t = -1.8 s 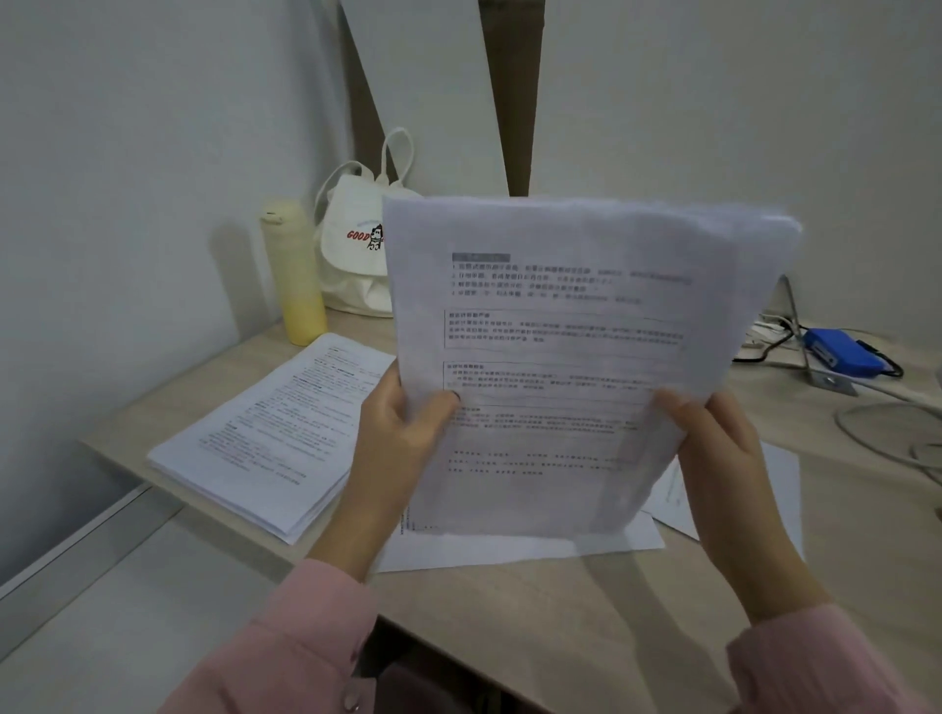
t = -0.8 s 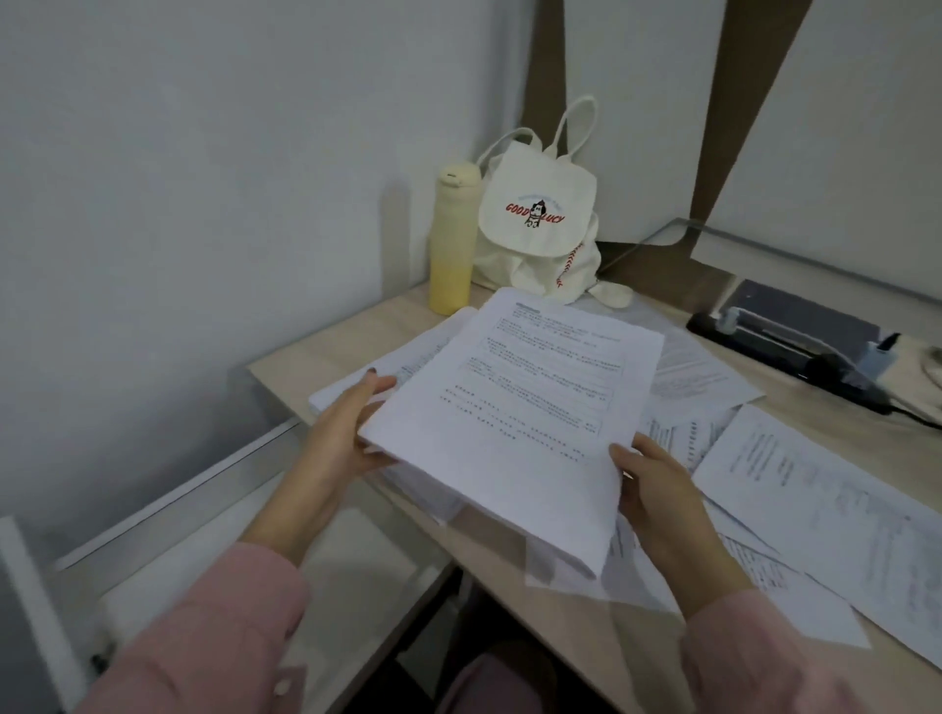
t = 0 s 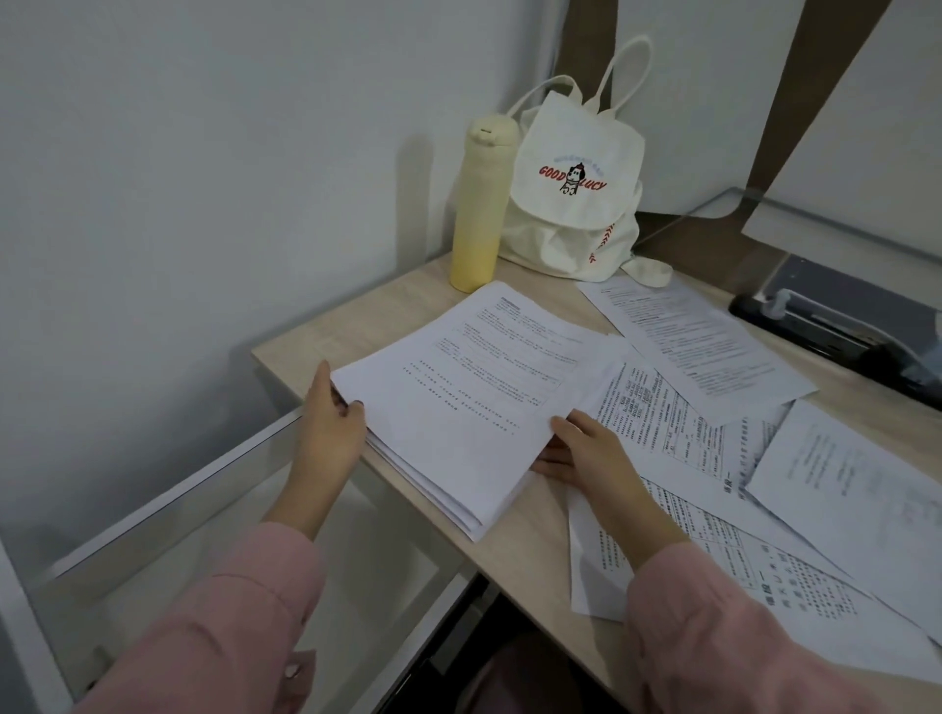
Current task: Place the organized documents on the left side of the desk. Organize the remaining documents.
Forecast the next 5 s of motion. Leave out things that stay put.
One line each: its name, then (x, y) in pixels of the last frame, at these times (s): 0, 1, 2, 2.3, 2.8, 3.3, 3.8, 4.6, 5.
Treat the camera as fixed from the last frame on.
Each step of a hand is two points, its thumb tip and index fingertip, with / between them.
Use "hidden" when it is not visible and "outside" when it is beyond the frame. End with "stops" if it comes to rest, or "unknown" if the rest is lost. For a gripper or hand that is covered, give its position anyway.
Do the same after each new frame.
lightly printed sheet: (861, 508) outside (845, 562) (841, 518) (828, 524) (794, 550) (811, 549) (809, 475) (775, 497)
printed sheet with table: (684, 434) (653, 424) (667, 515) (703, 539) (730, 575) (791, 647) (794, 652) (756, 446) (849, 450)
printed sheet with bold headings: (743, 574) (743, 574) (595, 592) (604, 591) (662, 633) (673, 680) (669, 677) (901, 579) (913, 598)
left hand: (356, 402)/(328, 360) (775, 539)/(734, 483) (784, 657)/(774, 654) (719, 634)/(715, 625) (704, 603)/(654, 536) (844, 699)/(787, 575) (709, 624)/(735, 572) (730, 532)/(742, 505) (837, 567)/(841, 522)
right hand: (552, 426)/(536, 430) outside/(941, 607) (927, 660)/(882, 638) outside outside outside outside outside outside

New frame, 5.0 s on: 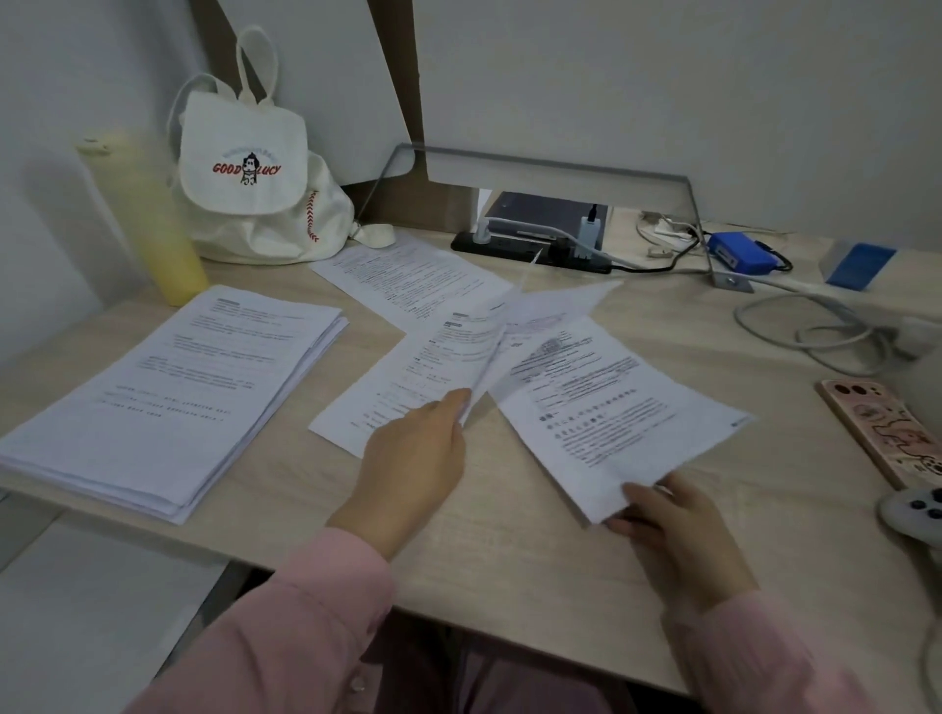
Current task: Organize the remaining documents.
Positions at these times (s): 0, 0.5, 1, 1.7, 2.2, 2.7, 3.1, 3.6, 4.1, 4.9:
lightly printed sheet: (419, 375) (484, 401) (479, 403) (439, 406) (440, 406) (454, 421) (426, 412) (426, 412) (363, 314) (478, 325)
printed sheet with table: (537, 324) (579, 396) (578, 393) (567, 417) (572, 421) (601, 324) (538, 282) (451, 294) (461, 412) (570, 411)
printed sheet with bold headings: (603, 412) (635, 431) (641, 424) (644, 411) (644, 411) (644, 411) (644, 411) (644, 411) (577, 426) (484, 478)
left hand: (458, 407)/(467, 374) (404, 422)/(359, 385) (397, 446)/(405, 456) (347, 454)/(355, 461) (349, 455)/(354, 465) (363, 462)/(365, 477) (386, 301)/(302, 191) (382, 274)/(393, 275) (383, 400)/(398, 382) (437, 328)/(425, 305)
right hand: (620, 484)/(614, 476) (664, 456)/(657, 462) (615, 467)/(609, 463) (613, 446)/(670, 415) (601, 448)/(658, 419) (701, 327)/(688, 321) (654, 208)/(636, 202) (620, 307)/(649, 254) (616, 405)/(618, 418) (626, 393)/(646, 371)

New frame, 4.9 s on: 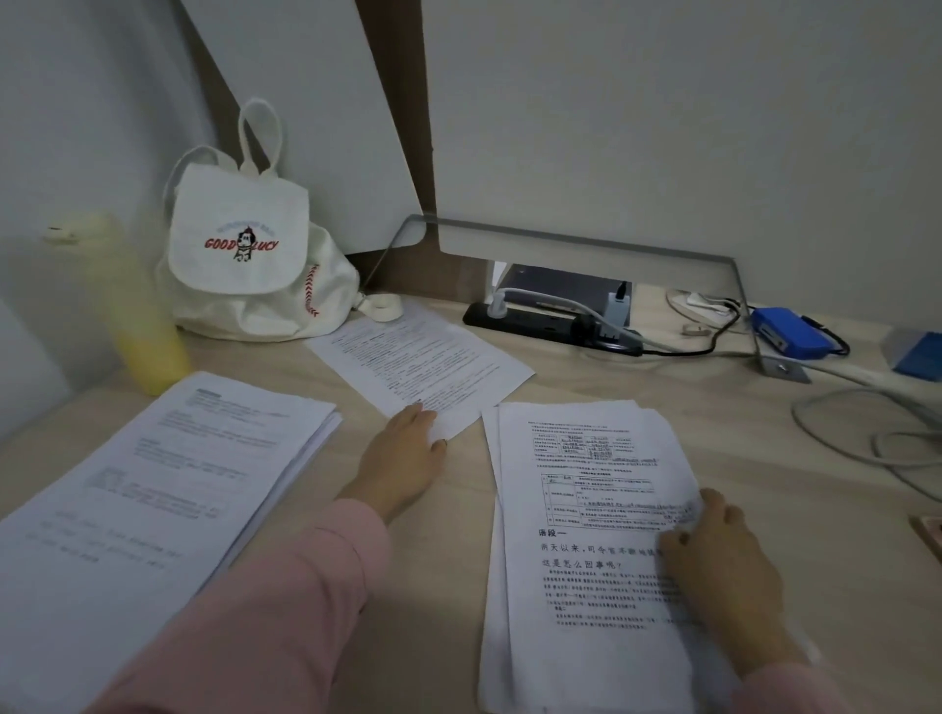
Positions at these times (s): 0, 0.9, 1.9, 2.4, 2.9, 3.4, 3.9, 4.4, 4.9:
printed sheet with table: (603, 545) (595, 538) (691, 538) hidden hidden hidden hidden hidden hidden
printed sheet with bold headings: (496, 648) (486, 635) outside hidden hidden hidden hidden hidden hidden
densely printed sheet: (419, 364) (403, 361) (595, 699) (523, 506) (505, 551) (489, 550) (306, 539) outside outside
left hand: (444, 433)/(431, 401) (408, 404)/(414, 402) outside/(535, 660) (382, 465)/(383, 428) (369, 511)/(351, 454) (383, 529)/(385, 485) (278, 482)/(285, 447) (9, 496)/(18, 461) (60, 548)/(54, 505)
right hand: (675, 531)/(698, 498) (671, 532)/(702, 483) (654, 606)/(634, 561) (626, 535)/(607, 496) (643, 493)/(624, 437) (607, 497)/(591, 455) (506, 511)/(481, 479) (223, 539)/(203, 517) (224, 560)/(220, 541)

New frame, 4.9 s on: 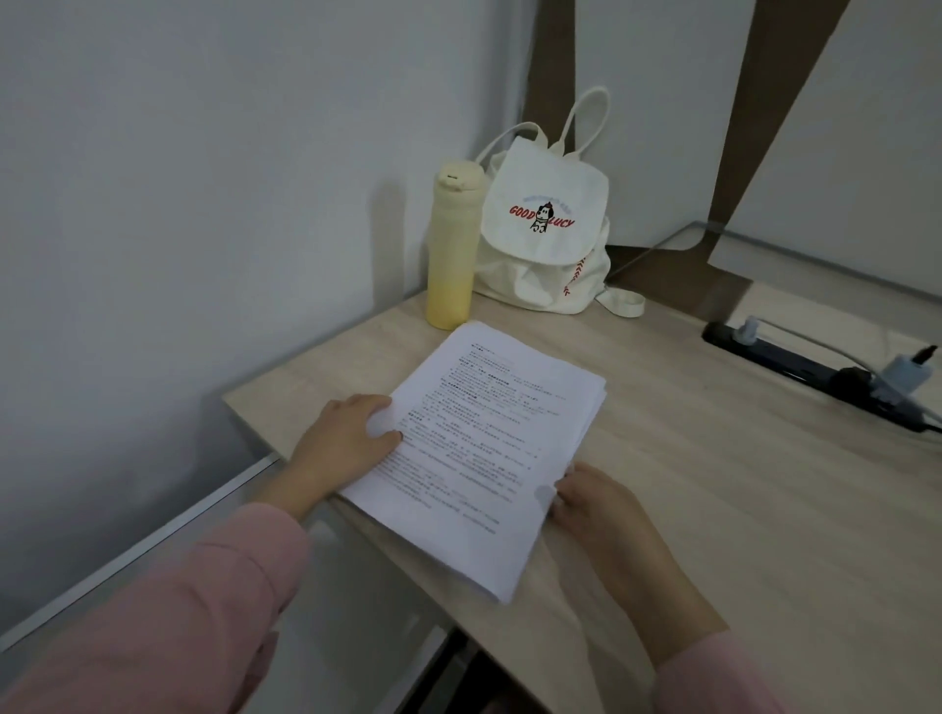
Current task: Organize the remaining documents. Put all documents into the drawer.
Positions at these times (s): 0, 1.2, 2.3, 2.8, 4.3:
thick stack of printed papers: hidden outside outside outside (873, 573)
densely printed sheet: (474, 446) outside (924, 579) (940, 573) (848, 544)
left hand: (400, 430)/(387, 394) (862, 483)/(833, 431) outside (830, 348)/(840, 342) (599, 440)/(652, 456)
right hand: (547, 488)/(541, 472) outside outside/(940, 546) outside outside

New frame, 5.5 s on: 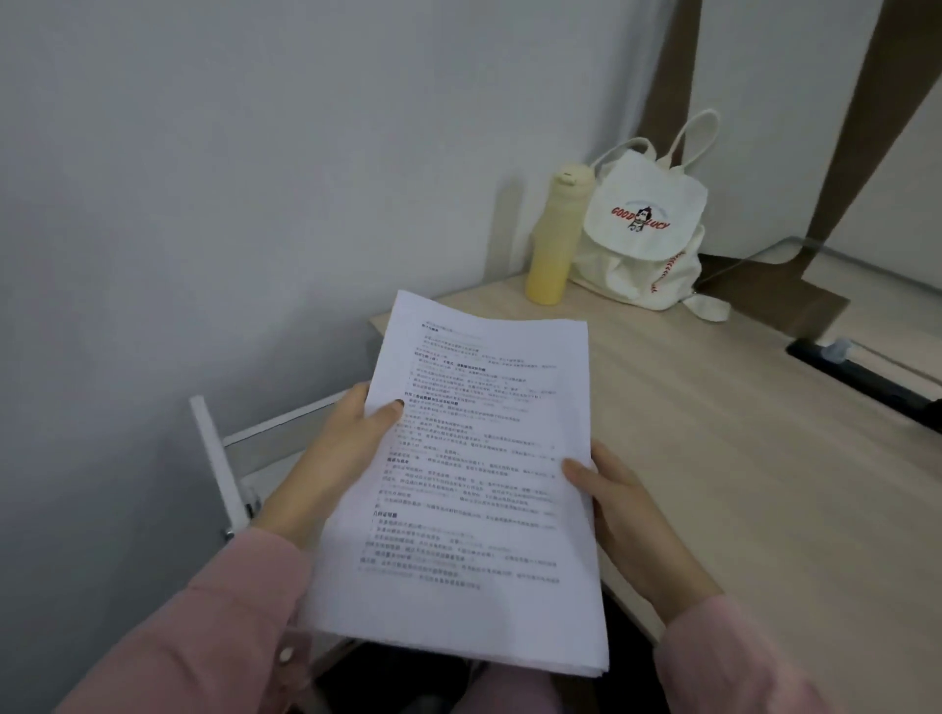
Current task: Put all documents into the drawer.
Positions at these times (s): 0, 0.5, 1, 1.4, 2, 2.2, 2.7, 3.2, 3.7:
thick stack of printed papers: (474, 471) (236, 544) (328, 451) (336, 449) (341, 445) (337, 443) (328, 431) (328, 431) hidden
densely printed sheet: (474, 471) (236, 544) (328, 451) (336, 449) (341, 445) (337, 443) (328, 431) (328, 431) hidden
white drawer: (287, 478) (287, 478) (287, 478) (287, 478) (287, 478) (287, 478) (305, 469) (346, 457) (431, 413)
left hand: (401, 399)/(408, 386) (254, 455)/(264, 445) (324, 439)/(313, 409) (321, 459)/(264, 465) (306, 465)/(283, 486) (304, 460)/(264, 487) (269, 456)/(212, 412) (320, 432)/(284, 414) (450, 376)/(429, 392)
right hand: (559, 458)/(545, 429) (373, 559)/(353, 544) (408, 517)/(402, 502) (402, 516)/(400, 513) (425, 488)/(426, 476) (431, 490)/(431, 477) (427, 496)/(434, 487) (478, 413)/(478, 387) (497, 406)/(485, 388)

